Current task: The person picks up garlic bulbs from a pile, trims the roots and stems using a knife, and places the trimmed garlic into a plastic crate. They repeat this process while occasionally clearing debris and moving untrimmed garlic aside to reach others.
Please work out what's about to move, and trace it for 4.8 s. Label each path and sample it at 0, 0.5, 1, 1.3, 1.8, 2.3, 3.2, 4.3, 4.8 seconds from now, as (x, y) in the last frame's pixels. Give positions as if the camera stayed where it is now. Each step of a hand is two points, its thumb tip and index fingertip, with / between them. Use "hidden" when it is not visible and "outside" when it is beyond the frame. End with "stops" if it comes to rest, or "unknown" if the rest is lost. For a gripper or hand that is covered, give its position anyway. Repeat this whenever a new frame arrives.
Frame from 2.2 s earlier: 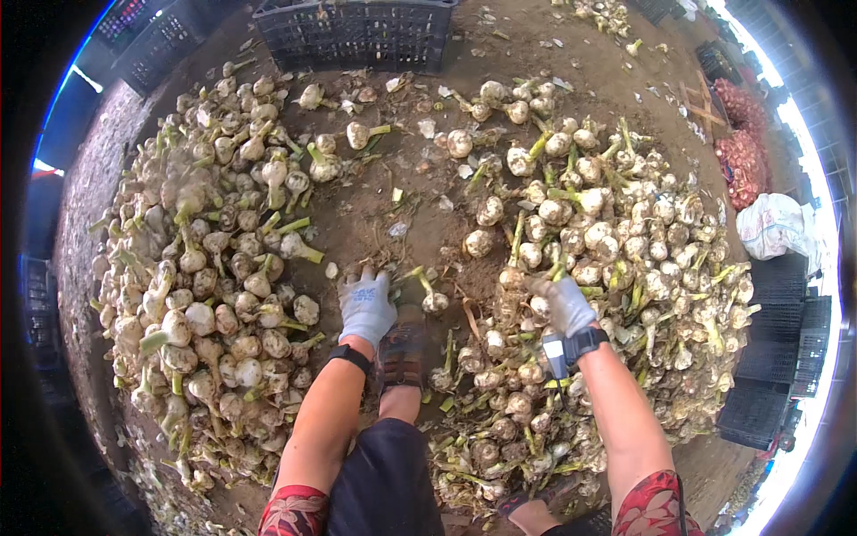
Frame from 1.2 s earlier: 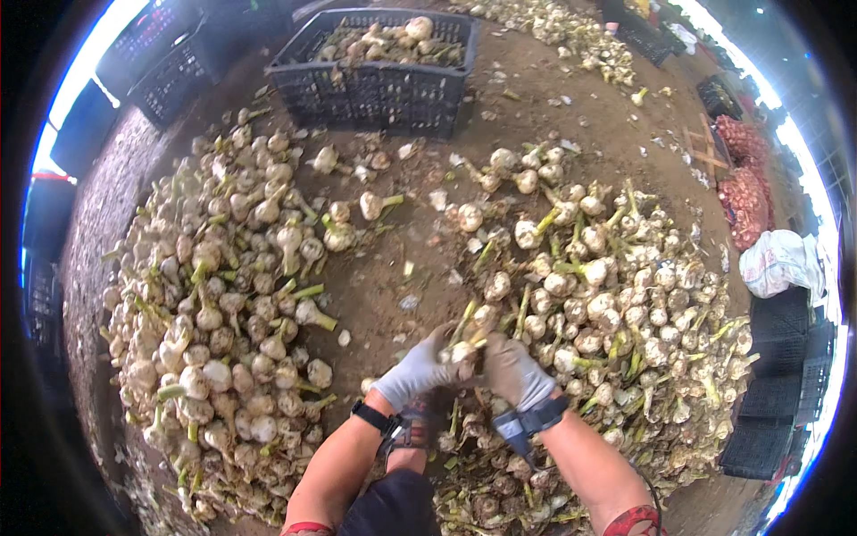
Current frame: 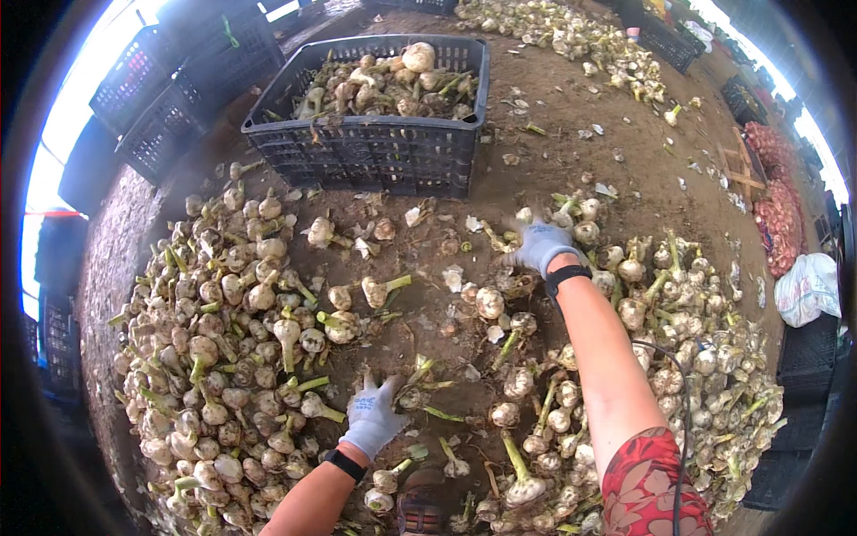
dark plastic crate holding garlic: (371, 114) (371, 114) (377, 115) (387, 124) (439, 200) (468, 212) stops
handful of small garlic bulbs and stems: (408, 390) (410, 393) (418, 393) (417, 395) (418, 404) (377, 282) hidden hidden hidden
bunch of garlic bulbs with stems: (522, 230) (515, 381) (501, 421) (501, 421) hidden hidden hidden hidden hidden
left hand: (403, 419)/(395, 381) (407, 418)/(400, 379) (413, 418)/(407, 381) (414, 419)/(410, 380) (423, 429)/(409, 395) (436, 306)/(344, 244) unknown
right hand: (511, 260)/(511, 222) (558, 393)/(550, 382) (448, 151)/(437, 118) (443, 158)/(442, 155) (546, 301)/(530, 283) (619, 443)/(630, 408) outside outside outside

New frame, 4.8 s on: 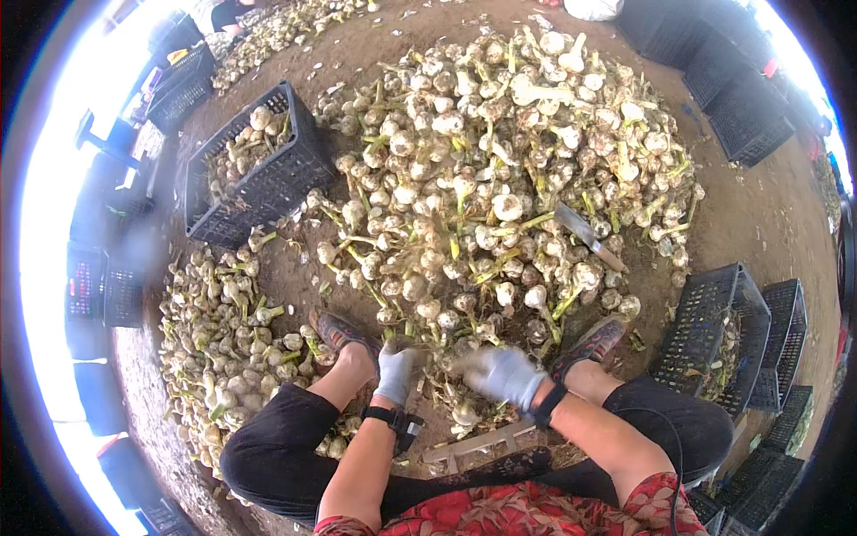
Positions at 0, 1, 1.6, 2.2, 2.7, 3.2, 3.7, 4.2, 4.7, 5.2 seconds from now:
handful of garlic skins and roots: hidden (429, 341) (411, 343) (252, 345) (297, 329) (322, 285) hidden hidden hidden hidden
dirty brownish garlic bulb: hidden hidden hidden (562, 310) (537, 331) (486, 341) (461, 350) (378, 325) hidden hidden
left hand: (416, 349)/(410, 338) (439, 366)/(444, 350) (420, 350)/(420, 328) (241, 337)/(236, 304) (274, 297)/(292, 251) (326, 289)/(320, 237) (436, 322)/(472, 341) (349, 303)/(369, 294) (340, 269)/(360, 253) (474, 328)/(474, 304)
right hand: (470, 375)/(459, 361) (517, 309)/(520, 291) (500, 337)/(499, 325) (549, 310)/(556, 308) (535, 343)/(537, 331) (533, 325)/(527, 313) (607, 290)/(537, 282) (605, 365)/(586, 367) (581, 352)/(560, 345) (494, 362)/(462, 330)

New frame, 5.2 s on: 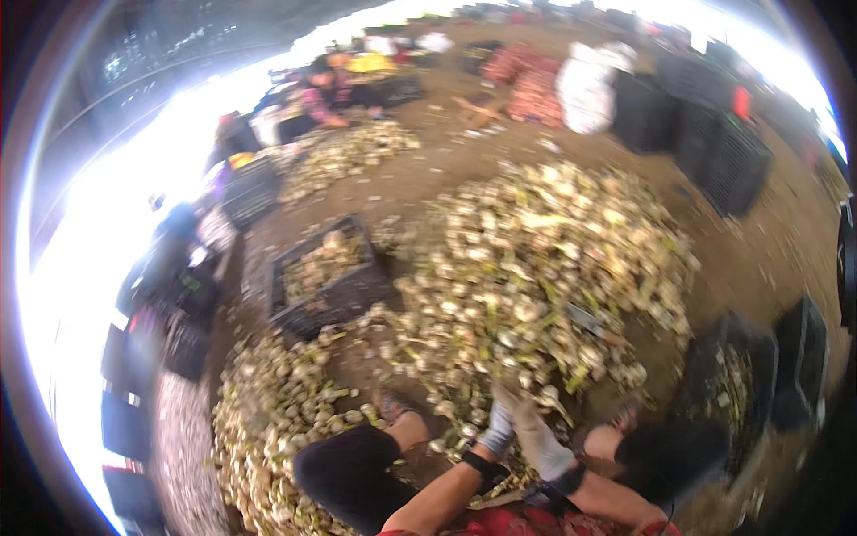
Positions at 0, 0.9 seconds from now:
left hand: (508, 392)/(510, 381) (507, 375)/(527, 376)

